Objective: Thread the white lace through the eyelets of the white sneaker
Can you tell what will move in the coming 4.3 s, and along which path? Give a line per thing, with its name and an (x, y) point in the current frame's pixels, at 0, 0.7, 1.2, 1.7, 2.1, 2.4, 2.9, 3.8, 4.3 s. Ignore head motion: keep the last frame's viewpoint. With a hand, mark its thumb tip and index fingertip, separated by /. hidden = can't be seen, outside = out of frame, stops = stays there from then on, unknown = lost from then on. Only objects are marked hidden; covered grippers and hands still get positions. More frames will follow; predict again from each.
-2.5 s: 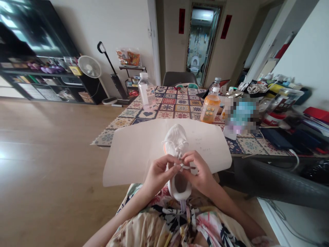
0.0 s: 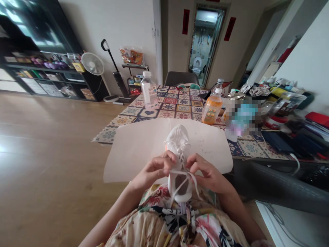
white shoelace: (184, 174) (187, 175) (187, 169) (184, 169) (186, 172) (187, 160) (182, 164) stops
left hand: (169, 172)/(165, 178) (183, 188)/(182, 184) (188, 185)/(184, 188) (180, 176)/(179, 180) (184, 176)/(179, 180) (160, 154)/(154, 156) (156, 154)/(159, 160) (177, 172)/(177, 177) (182, 168)/(181, 164)
right hand: (191, 179)/(194, 182) (196, 174)/(193, 175) (191, 173)/(192, 177) (185, 181)/(184, 180) (192, 185)/(187, 182) (226, 156)/(218, 165) (205, 164)/(207, 173) (198, 171)/(194, 170) (185, 165)/(183, 165)

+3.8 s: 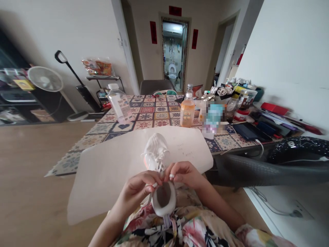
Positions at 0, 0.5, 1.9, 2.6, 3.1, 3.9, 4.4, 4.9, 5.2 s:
white shoelace: (162, 176) (161, 175) (163, 175) (161, 173) (160, 177) (159, 177) (162, 182) (163, 185) (163, 186)
left hand: (154, 188)/(155, 193) (160, 182)/(160, 178) (162, 182)/(160, 185) (160, 181)/(159, 183) (157, 178)/(161, 180) (153, 170)/(150, 167) (156, 185)/(157, 183) (155, 181)/(158, 182) (154, 184)/(156, 189)
right hand: (175, 181)/(174, 180) (162, 178)/(161, 178) (165, 178)/(165, 181) (164, 180)/(160, 180) (160, 184)/(159, 183) (161, 208)/(170, 205) (159, 191)/(166, 185) (188, 230)/(188, 221) (166, 182)/(167, 185)

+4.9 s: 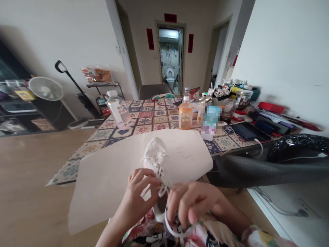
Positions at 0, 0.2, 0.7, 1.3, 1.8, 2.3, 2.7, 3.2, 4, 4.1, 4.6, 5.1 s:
white shoelace: (163, 189) (163, 191) (159, 190) (162, 183) (163, 191) (160, 191) (161, 191) (163, 195) (160, 183) (160, 183) (161, 182) (161, 180)
left hand: (155, 186)/(158, 186) (155, 188)/(157, 193) (144, 211)/(143, 218) (150, 219)/(156, 210) (160, 199)/(160, 204) (157, 201)/(162, 204) (158, 198)/(159, 201) (157, 195)/(154, 200) (146, 184)/(146, 190) (149, 187)/(146, 196) (141, 192)/(140, 198) (152, 184)/(153, 190)
right hand: (187, 234)/(188, 225) (167, 186)/(168, 189) (164, 188)/(163, 193) (180, 187)/(177, 189) (170, 201)/(164, 203) (165, 201)/(159, 204) (162, 206)/(163, 198) (170, 206)/(167, 206) (170, 185)/(177, 187) (170, 184)/(174, 186) (177, 192)/(179, 191) (172, 179)/(170, 180)

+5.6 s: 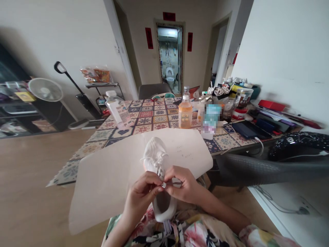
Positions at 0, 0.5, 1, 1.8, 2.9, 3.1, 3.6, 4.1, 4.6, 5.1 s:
white shoelace: (162, 183) (162, 179) (161, 179) (161, 178) (165, 191) (164, 189) (162, 188) (160, 189) (156, 186) (165, 186)
left hand: (163, 186)/(161, 185) (162, 185)/(159, 189) (159, 185)/(156, 186) (158, 178)/(151, 176) (161, 189)/(160, 186) (159, 190)/(161, 187) (156, 194)/(156, 194) (158, 196)/(157, 199) (100, 209)/(106, 216) (158, 211)/(165, 194)
right hand: (164, 187)/(163, 187) (165, 179)/(165, 181) (163, 183)/(161, 183) (164, 191)/(164, 193) (189, 218)/(191, 220) (170, 188)/(166, 185) (171, 189)/(171, 189) (166, 190)/(167, 190) (200, 186)/(201, 187) (177, 186)/(177, 189)

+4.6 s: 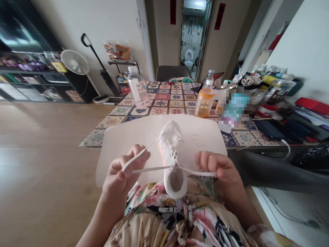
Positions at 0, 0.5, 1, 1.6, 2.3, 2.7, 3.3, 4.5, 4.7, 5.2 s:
white shoelace: (174, 166) (181, 168) (181, 175) (177, 177) (177, 162) (174, 164) (174, 164) (175, 162) stops
left hand: (124, 174)/(127, 180) (175, 188)/(180, 175) (180, 186)/(179, 188) (175, 180)/(173, 182) (157, 158)/(154, 163) (134, 151)/(136, 156) (155, 166)/(155, 173) (175, 165)/(173, 162) (174, 165)/(173, 166) (173, 164)/(175, 163)
right hand: (220, 176)/(217, 176) (194, 171)/(192, 172) (190, 172)/(191, 178) (180, 182)/(178, 185) (206, 163)/(204, 166) (214, 155)/(212, 163) (186, 167)/(188, 169) (176, 169)/(175, 167) (178, 166)/(177, 166) (177, 164)/(174, 161)

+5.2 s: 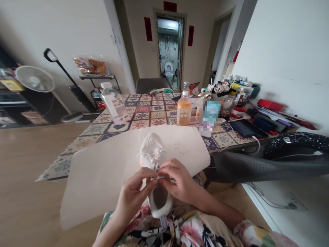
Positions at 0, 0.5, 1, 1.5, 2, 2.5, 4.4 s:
white shoelace: (157, 176) (156, 177) (156, 176) (155, 178) (155, 183) (158, 186) (153, 183)
left hand: (156, 180)/(157, 179) (154, 179)/(156, 182) (155, 181)/(155, 186) (150, 169)/(151, 177) (156, 184)/(152, 185) (156, 185)/(156, 184) outside
right hand: (159, 180)/(155, 177) (155, 190)/(157, 182) (158, 189)/(158, 189) (156, 204)/(163, 205) (160, 192)/(164, 187) outside/(197, 243) (168, 183)/(159, 189)

